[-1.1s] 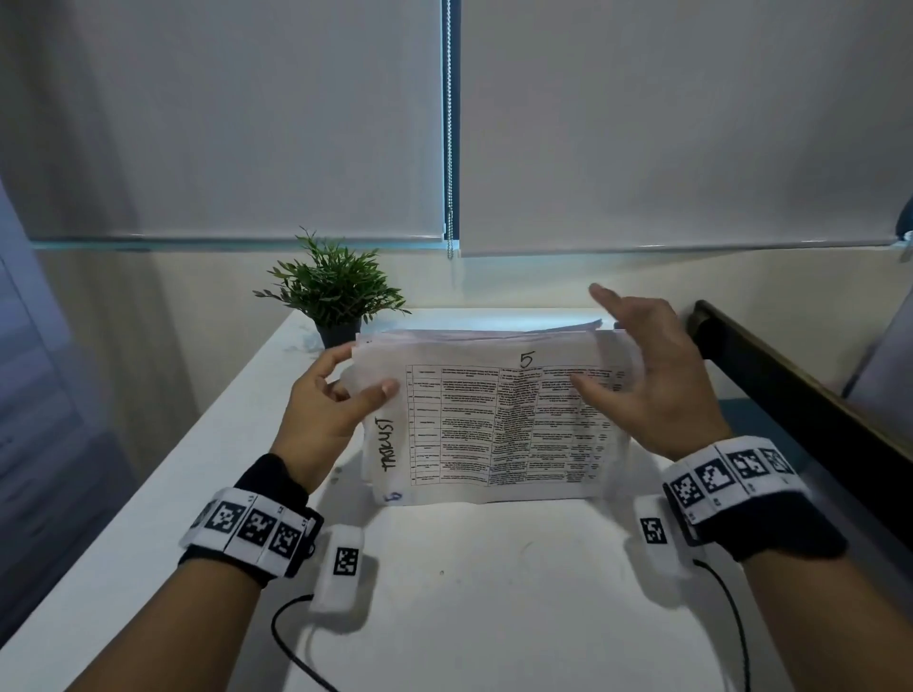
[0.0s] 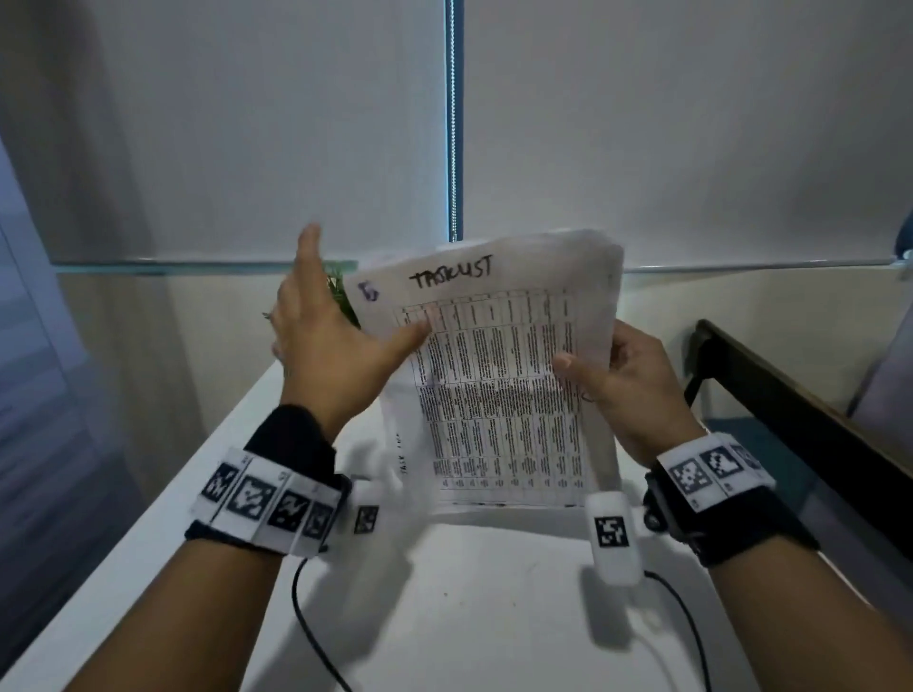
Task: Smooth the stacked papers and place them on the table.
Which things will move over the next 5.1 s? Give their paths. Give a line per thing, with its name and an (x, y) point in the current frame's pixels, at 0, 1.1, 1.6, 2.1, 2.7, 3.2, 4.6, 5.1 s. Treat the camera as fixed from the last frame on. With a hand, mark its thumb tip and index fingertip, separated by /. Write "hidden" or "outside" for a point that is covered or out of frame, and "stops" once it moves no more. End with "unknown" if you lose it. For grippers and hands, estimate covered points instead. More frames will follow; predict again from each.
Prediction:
stack of printed papers: (492, 378) (503, 425) (499, 420) (500, 418) (497, 410) (500, 425) (462, 453) (484, 451)
left hand: (431, 323)/(331, 227) (423, 285)/(410, 310) (430, 285)/(383, 296) (403, 307)/(381, 281) (443, 315)/(394, 286) (438, 412)/(432, 382) (446, 390)/(485, 361) (382, 403)/(365, 367)
right hand: (557, 360)/(554, 333) (591, 288)/(580, 323) (555, 292)/(579, 297) (549, 304)/(588, 294) (551, 373)/(587, 329) (546, 398)/(560, 374) (540, 420)/(541, 389) (575, 424)/(562, 401)

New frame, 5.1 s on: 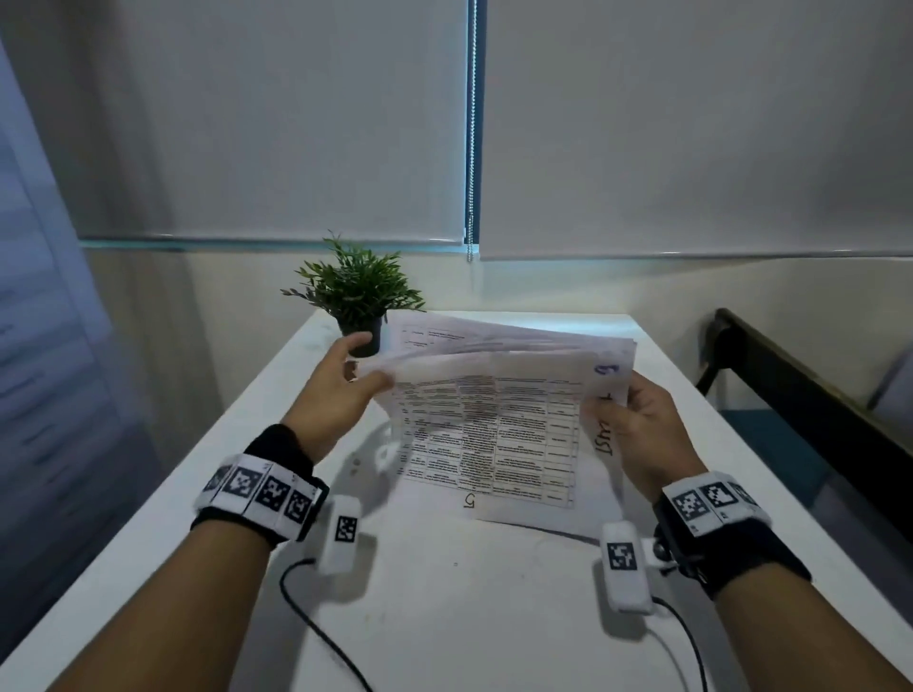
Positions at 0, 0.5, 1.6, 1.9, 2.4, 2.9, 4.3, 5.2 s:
stack of printed papers: (496, 428) (497, 420) (503, 414) (504, 407) (506, 406) (507, 413) (496, 475) (489, 477)
left hand: (396, 379)/(380, 343) (403, 392)/(393, 347) (398, 315)/(397, 315) (420, 317)/(395, 309) (425, 388)/(418, 358) (414, 397)/(418, 364) (429, 469)/(418, 448) (480, 515)/(470, 466)
right hand: (588, 405)/(576, 382) (600, 404)/(586, 378) (621, 329)/(614, 349) (604, 336)/(612, 335) (573, 403)/(574, 377) (578, 411)/(575, 386) (547, 467)/(573, 418) (505, 507)/(523, 480)

